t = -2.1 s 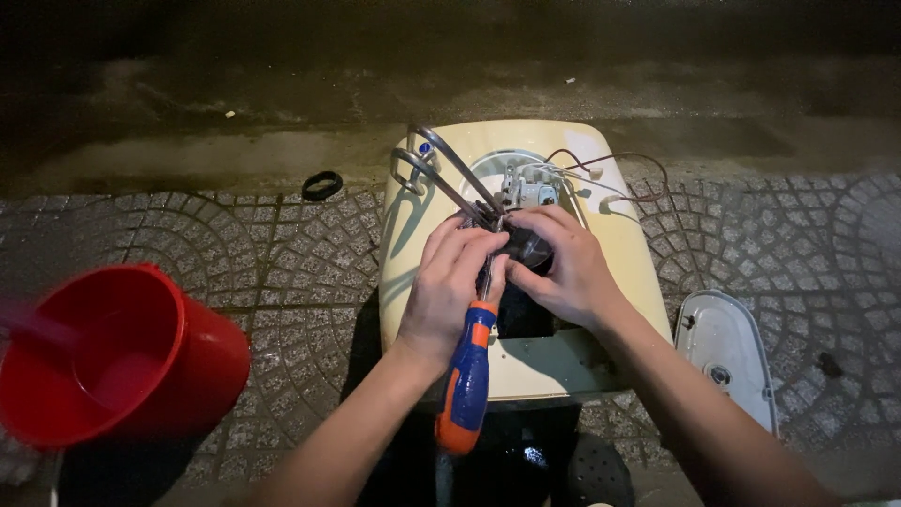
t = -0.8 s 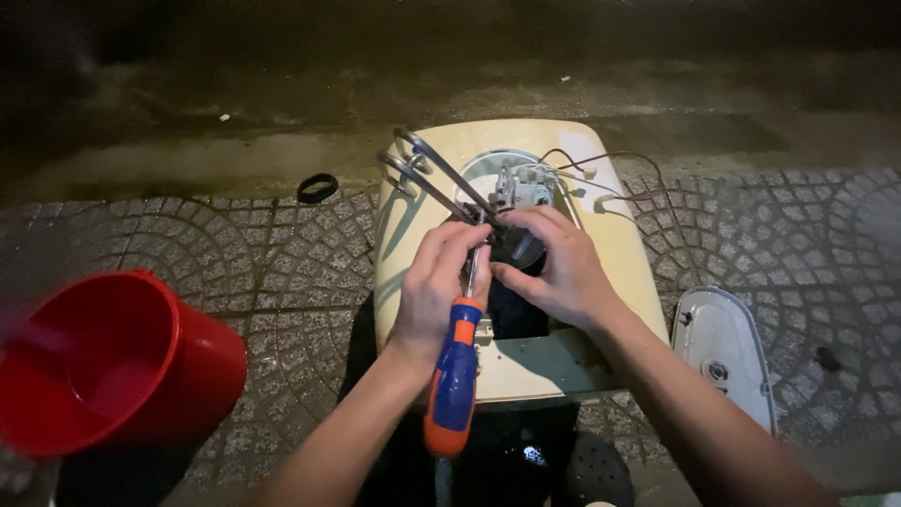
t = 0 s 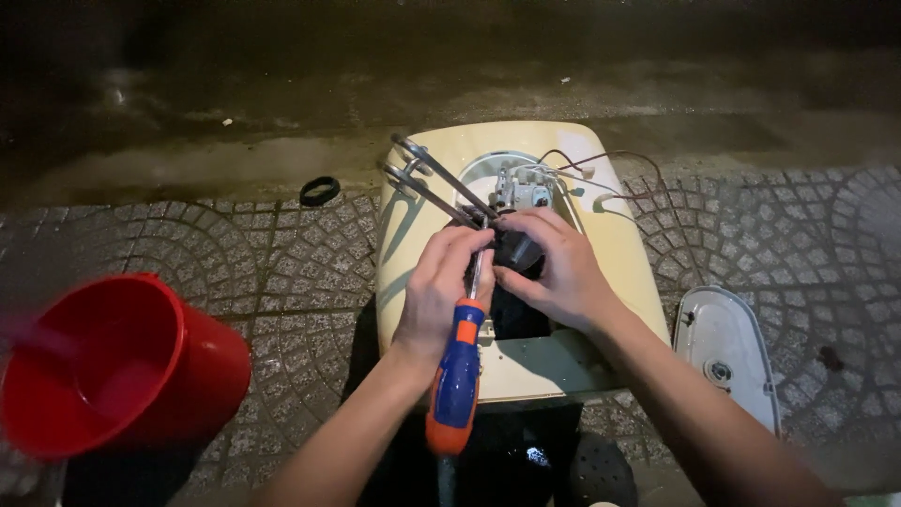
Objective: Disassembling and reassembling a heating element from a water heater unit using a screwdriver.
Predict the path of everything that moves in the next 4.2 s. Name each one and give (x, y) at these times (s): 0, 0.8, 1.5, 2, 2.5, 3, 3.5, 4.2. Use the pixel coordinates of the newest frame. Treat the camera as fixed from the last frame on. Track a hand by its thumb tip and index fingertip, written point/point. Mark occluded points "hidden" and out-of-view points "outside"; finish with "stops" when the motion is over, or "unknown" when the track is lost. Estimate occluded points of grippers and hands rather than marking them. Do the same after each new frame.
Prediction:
blue and orange screwdriver: (463, 345) (409, 353) (394, 308) (392, 317) (418, 323) (427, 326) (425, 327) (437, 332)
looped metal heating element with flange: (458, 194) (445, 220) (438, 224) (444, 216) stops
left hand: (492, 251)/(494, 234) (460, 253)/(475, 249) (450, 237)/(470, 253) (445, 235)/(465, 251) (468, 244)/(482, 256) (476, 250)/(481, 261) (465, 249)/(474, 255) (479, 246)/(478, 252)
right hand: (493, 273)/(500, 224) (490, 288)/(500, 242) (484, 309)/(499, 248) (484, 308)/(509, 255) (483, 306)/(512, 254) (485, 304)/(513, 254) stops

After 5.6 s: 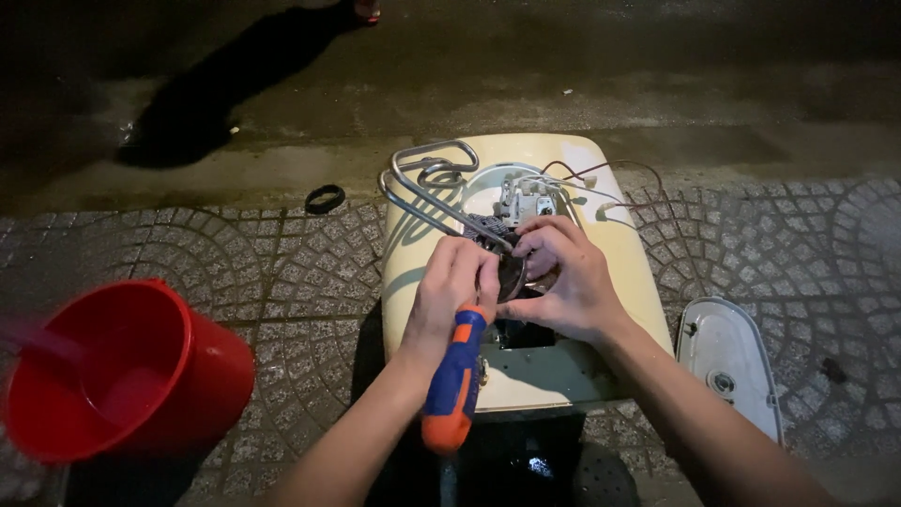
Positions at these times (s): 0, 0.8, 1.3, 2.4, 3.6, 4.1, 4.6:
blue and orange screwdriver: (465, 345) (445, 344) (463, 348) (453, 350) stops

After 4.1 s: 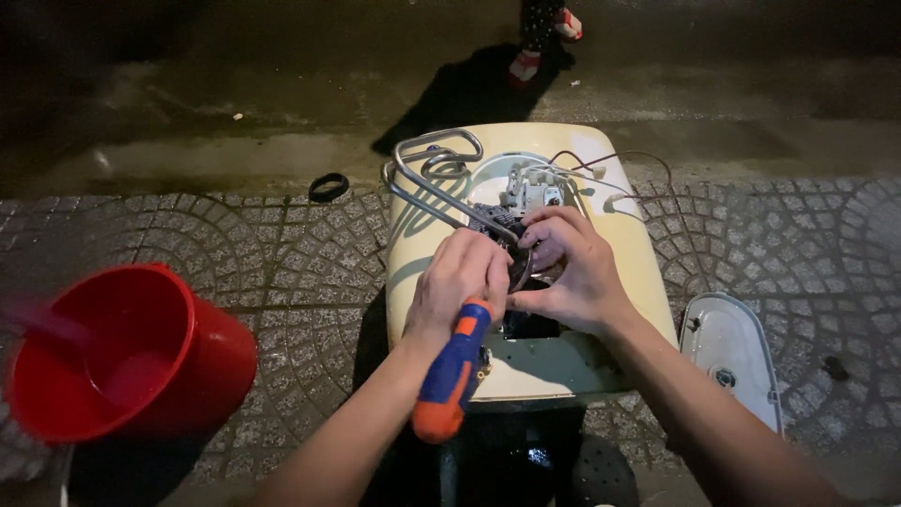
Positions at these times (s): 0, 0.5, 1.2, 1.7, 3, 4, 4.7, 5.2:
left hand: (506, 252)/(499, 266) (493, 247)/(494, 257) (496, 250)/(496, 259) (487, 245)/(490, 255) (496, 250)/(495, 257) (493, 246)/(496, 257) (500, 257)/(500, 264) (493, 250)/(498, 264)

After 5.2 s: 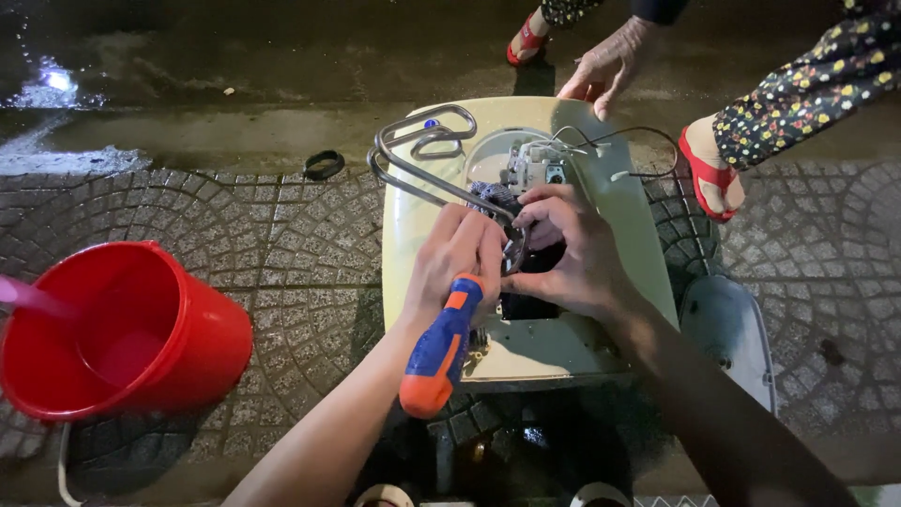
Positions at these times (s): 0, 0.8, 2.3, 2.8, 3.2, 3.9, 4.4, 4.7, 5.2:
blue and orange screwdriver: (453, 317) (446, 315) (444, 309) (452, 317) (451, 315) (451, 313) (435, 299) (446, 308) (443, 306)
left hand: (494, 227)/(499, 242) (495, 230)/(497, 245) (483, 220)/(492, 237) (493, 225)/(498, 239) (495, 227)/(496, 240) (487, 222)/(497, 237) (474, 221)/(486, 232) (486, 227)/(489, 235) (487, 221)/(494, 237)

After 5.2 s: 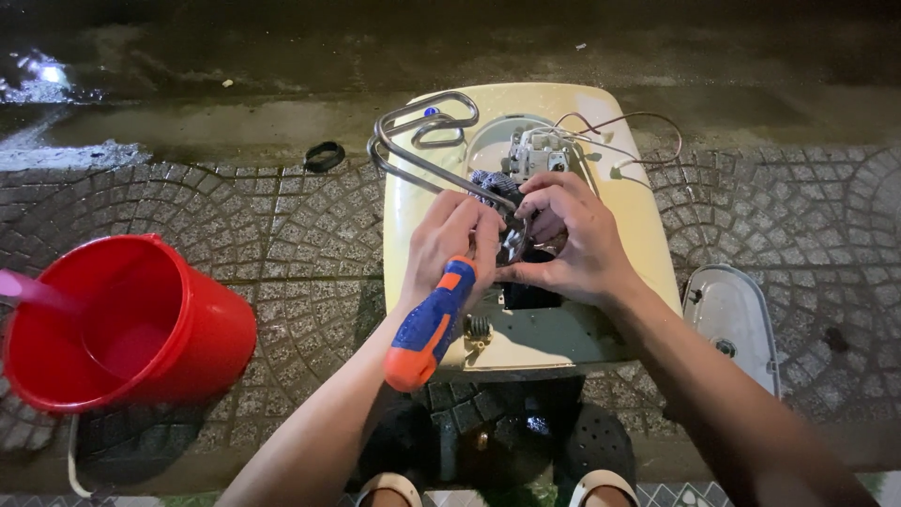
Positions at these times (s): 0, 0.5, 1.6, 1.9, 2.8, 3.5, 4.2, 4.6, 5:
blue and orange screwdriver: (445, 296) (442, 294) (426, 295) (433, 294) (438, 299) (442, 303) (430, 299) (440, 298) (420, 295)
left hand: (488, 210)/(496, 226) (485, 214)/(490, 226) (460, 207)/(470, 209) (478, 212)/(481, 213) (491, 218)/(491, 211) (485, 211)/(482, 206) (461, 204)/(465, 199) (496, 219)/(490, 211) (450, 199)/(457, 191)

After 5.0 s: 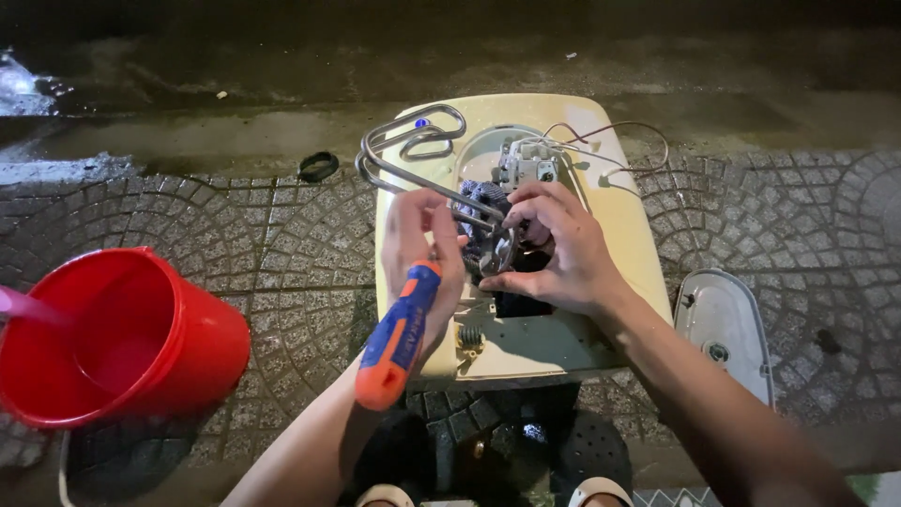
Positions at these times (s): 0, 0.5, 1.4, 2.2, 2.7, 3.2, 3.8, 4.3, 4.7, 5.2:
blue and orange screwdriver: (410, 306) (430, 311) (442, 314) (440, 314) (427, 305) (418, 307) (395, 345) (373, 205) (407, 208) (394, 151)
looped metal heating element with flange: (438, 192) (440, 190) (439, 190) (441, 192) (439, 190) (447, 192) (474, 211) (542, 255) (550, 262) (547, 274)
left hand: (438, 210)/(445, 202) (479, 224)/(473, 218) (483, 227)/(477, 212) (462, 222)/(457, 209) (478, 224)/(460, 218) (463, 214)/(451, 215) (529, 290)/(531, 295) (522, 168)/(512, 193) (547, 211)/(544, 191) (514, 189)/(519, 201)
right hand: (481, 279)/(510, 226) (483, 276)/(512, 224) (485, 279)/(516, 226) (485, 281)/(515, 225) (482, 276)/(506, 215) (529, 237)/(545, 164) (570, 191)/(564, 167) (570, 162)/(576, 139) (563, 156)/(569, 142) (564, 164)/(564, 174)

